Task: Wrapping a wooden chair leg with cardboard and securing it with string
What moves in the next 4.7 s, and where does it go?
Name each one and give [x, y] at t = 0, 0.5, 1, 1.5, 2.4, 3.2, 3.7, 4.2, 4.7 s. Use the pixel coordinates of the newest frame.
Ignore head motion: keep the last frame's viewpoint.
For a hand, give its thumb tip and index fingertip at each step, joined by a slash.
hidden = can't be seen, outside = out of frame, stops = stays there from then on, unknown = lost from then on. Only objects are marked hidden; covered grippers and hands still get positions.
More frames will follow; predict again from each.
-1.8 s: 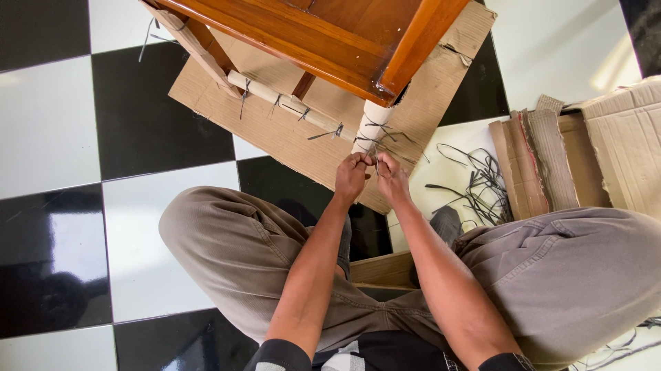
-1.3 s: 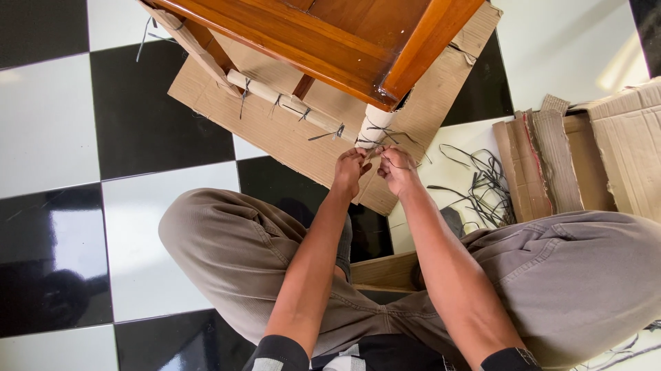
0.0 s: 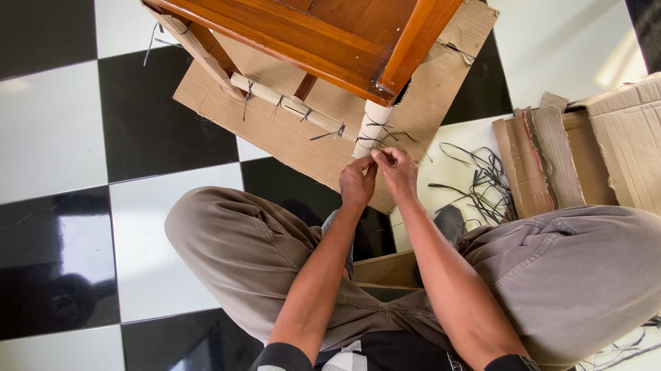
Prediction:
left hand: [371, 166]/[378, 159] [367, 169]/[373, 163] [367, 165]/[369, 161] [365, 156]/[367, 157] stops

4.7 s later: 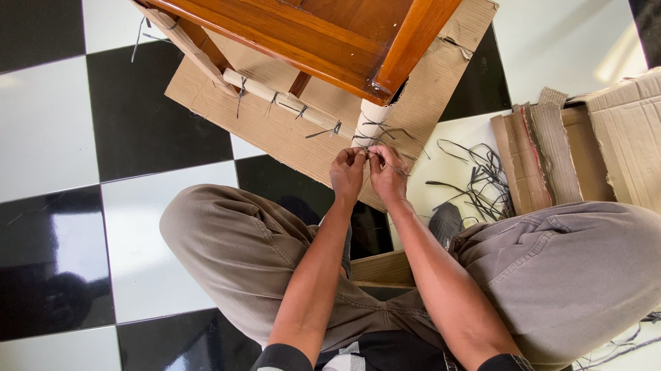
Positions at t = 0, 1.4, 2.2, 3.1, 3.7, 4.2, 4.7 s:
left hand: [362, 152]/[363, 153] [362, 150]/[365, 154] [370, 154]/[368, 155] [368, 152]/[365, 153] [366, 173]/[365, 173] [382, 193]/[381, 192] [387, 204]/[386, 203]
right hand: [372, 154]/[370, 151] [372, 162]/[369, 162] [372, 162]/[370, 162] [370, 168]/[367, 166] [378, 187]/[380, 187] [398, 199]/[398, 196] [448, 199]/[449, 191]

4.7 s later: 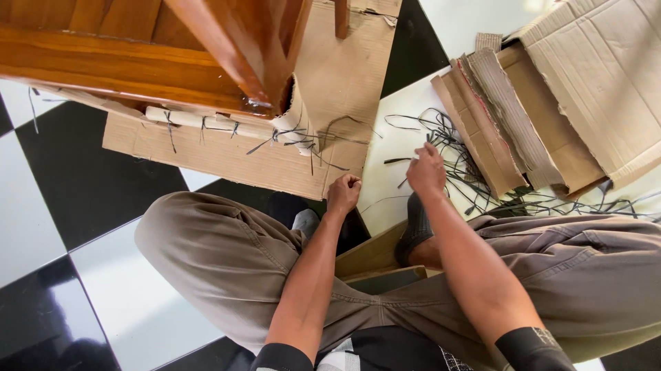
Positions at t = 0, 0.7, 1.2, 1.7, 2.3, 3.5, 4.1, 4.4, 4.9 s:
black tie string: [403, 124] [403, 124] [403, 124] [389, 131] [336, 189] [307, 145] [300, 136] stops
left hand: [359, 183]/[359, 182] [355, 186]/[356, 185] [356, 188]/[356, 187] [357, 182]/[356, 183] [337, 171]/[341, 170] [292, 155]/[290, 151] [284, 136]/[286, 128] [286, 131]/[285, 121] [290, 143]/[288, 142]
right hand: [416, 162]/[415, 154] [434, 154]/[429, 151] [415, 154]/[413, 143] [387, 160]/[383, 153] [345, 229]/[350, 234] [334, 139]/[336, 141] [324, 113]/[322, 106] [322, 100]/[324, 95] [329, 121]/[333, 127]

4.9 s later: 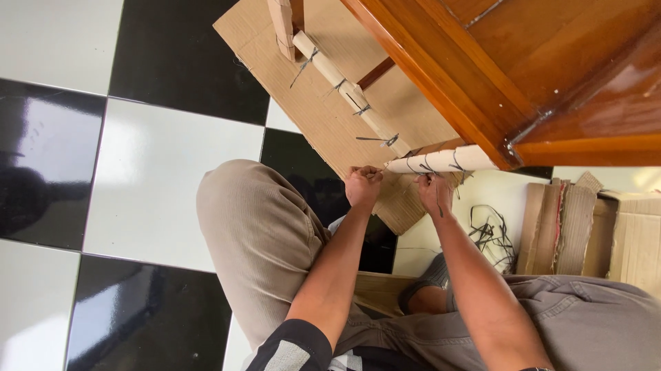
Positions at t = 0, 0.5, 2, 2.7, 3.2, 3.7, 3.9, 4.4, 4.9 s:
black tie string: [398, 171] [399, 179] [405, 187] [404, 181] [410, 181] stops
left hand: [379, 174]/[377, 171] [387, 180]/[390, 169] [396, 194]/[395, 190] [395, 196]/[396, 191] [397, 192]/[397, 190] [393, 191]/[394, 190] [394, 191]/[396, 191] stops
right hand: [420, 176]/[417, 182] [409, 198]/[405, 194] [406, 208]/[404, 202] [407, 181]/[408, 177] [410, 205]/[407, 204] [411, 207]/[406, 202] [404, 203]/[403, 191] [406, 203]/[409, 189] [409, 194]/[406, 192]

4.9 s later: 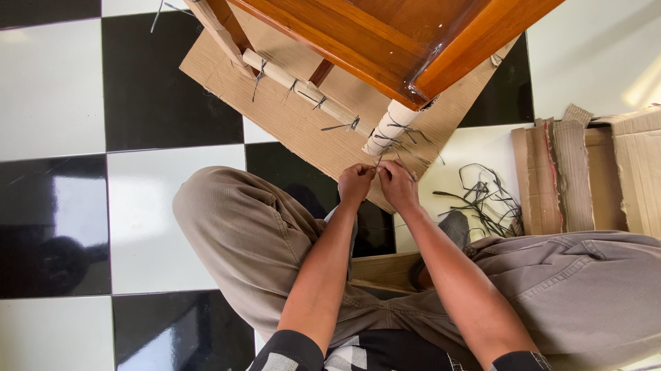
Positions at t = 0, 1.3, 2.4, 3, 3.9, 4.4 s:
left hand: [372, 173]/[373, 171] [376, 168]/[379, 158] [376, 179]/[380, 162] [366, 172]/[363, 171] [357, 160]/[357, 161] [362, 175]/[362, 174]
right hand: [379, 170]/[377, 168] [380, 166]/[381, 171] [380, 169]/[380, 170] [380, 171]/[384, 169] [397, 157]/[394, 158] [398, 172]/[400, 178]

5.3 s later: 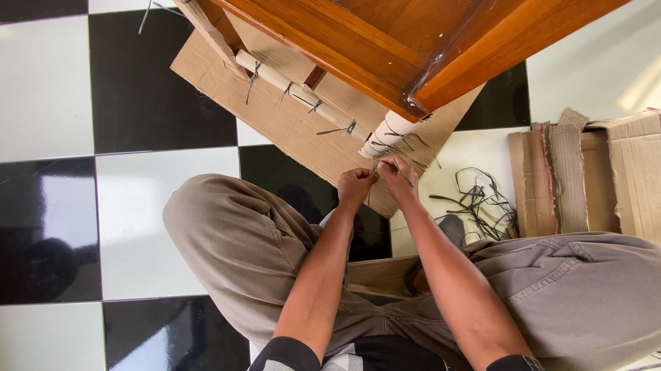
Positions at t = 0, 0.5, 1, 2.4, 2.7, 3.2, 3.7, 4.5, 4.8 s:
left hand: [375, 177]/[374, 178] [372, 180]/[373, 178] [368, 167]/[370, 162] [366, 160]/[368, 165] [366, 161]/[368, 167] [367, 159]/[369, 166] [366, 160]/[367, 167] [369, 168]/[368, 162] [369, 168]/[369, 164]

